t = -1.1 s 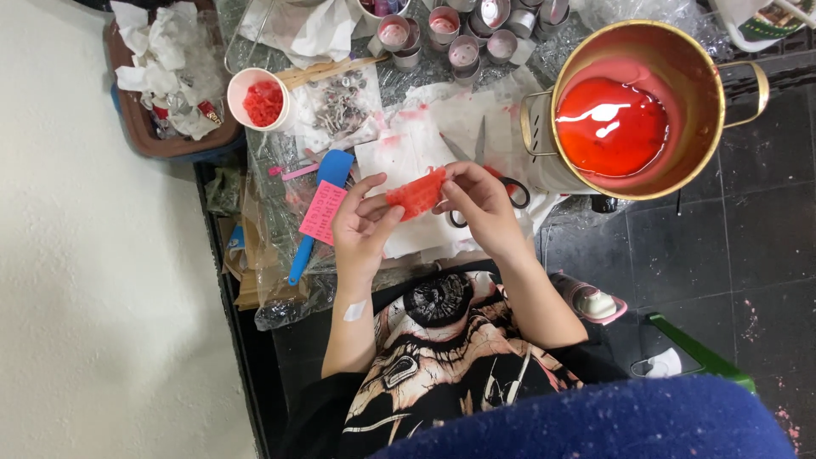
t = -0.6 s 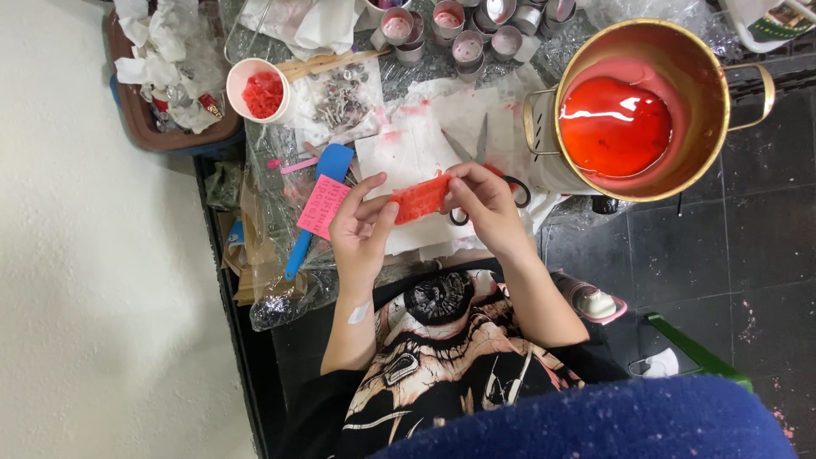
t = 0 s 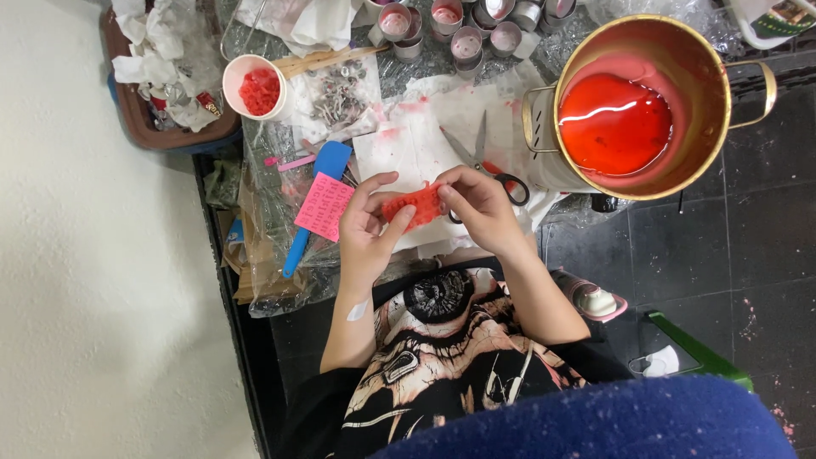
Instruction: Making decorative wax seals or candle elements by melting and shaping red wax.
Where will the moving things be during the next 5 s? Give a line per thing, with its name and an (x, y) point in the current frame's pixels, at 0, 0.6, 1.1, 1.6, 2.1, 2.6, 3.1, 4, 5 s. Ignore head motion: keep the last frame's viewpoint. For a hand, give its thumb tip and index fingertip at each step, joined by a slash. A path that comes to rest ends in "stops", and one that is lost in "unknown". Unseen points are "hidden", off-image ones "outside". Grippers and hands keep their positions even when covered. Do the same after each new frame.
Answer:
black-handled scissors: (482, 171) (482, 171) (475, 176) (479, 172) (475, 172) (469, 183) (464, 187) (466, 186) (646, 143)
ridged red wax piece: (411, 207) (407, 208) (392, 198) (391, 191) (400, 181) (387, 185) (429, 199) (429, 199) (554, 166)
left hand: (412, 212)/(394, 175) (407, 210)/(390, 177) (398, 207)/(371, 175) (396, 203)/(371, 174) (403, 187)/(385, 155) (388, 177)/(382, 156) (398, 151)/(397, 133) (436, 118)/(432, 113) (570, 162)/(579, 136)
right hand: (442, 192)/(436, 190) (441, 194)/(437, 190) (464, 209)/(483, 169) (483, 206)/(489, 161) (477, 206)/(485, 160) (453, 204)/(461, 178) (443, 206)/(457, 189) (447, 204)/(459, 189) (593, 163)/(618, 149)

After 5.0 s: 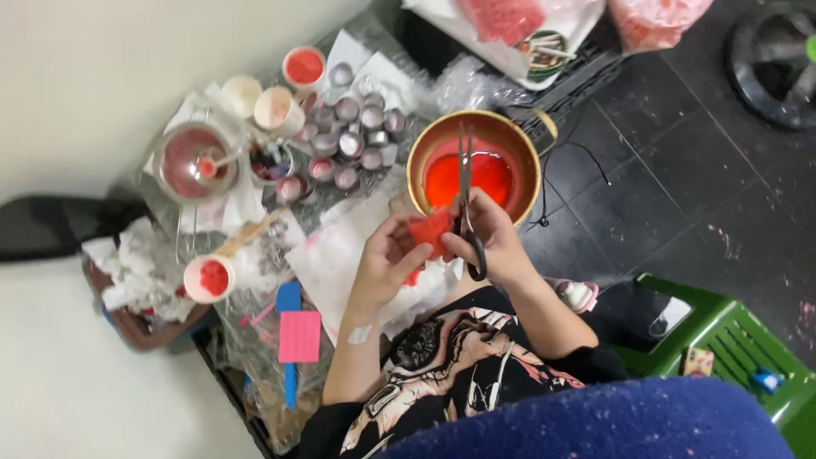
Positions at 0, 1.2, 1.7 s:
black-handled scissors: (465, 210) (439, 244) (438, 247)
ridged red wax piece: (431, 231) (406, 207) (406, 212)
left hand: (426, 249)/(423, 219) (408, 207)/(414, 191) (411, 212)/(416, 198)
right hand: (443, 237)/(455, 214) (428, 284)/(432, 265) (424, 283)/(437, 271)

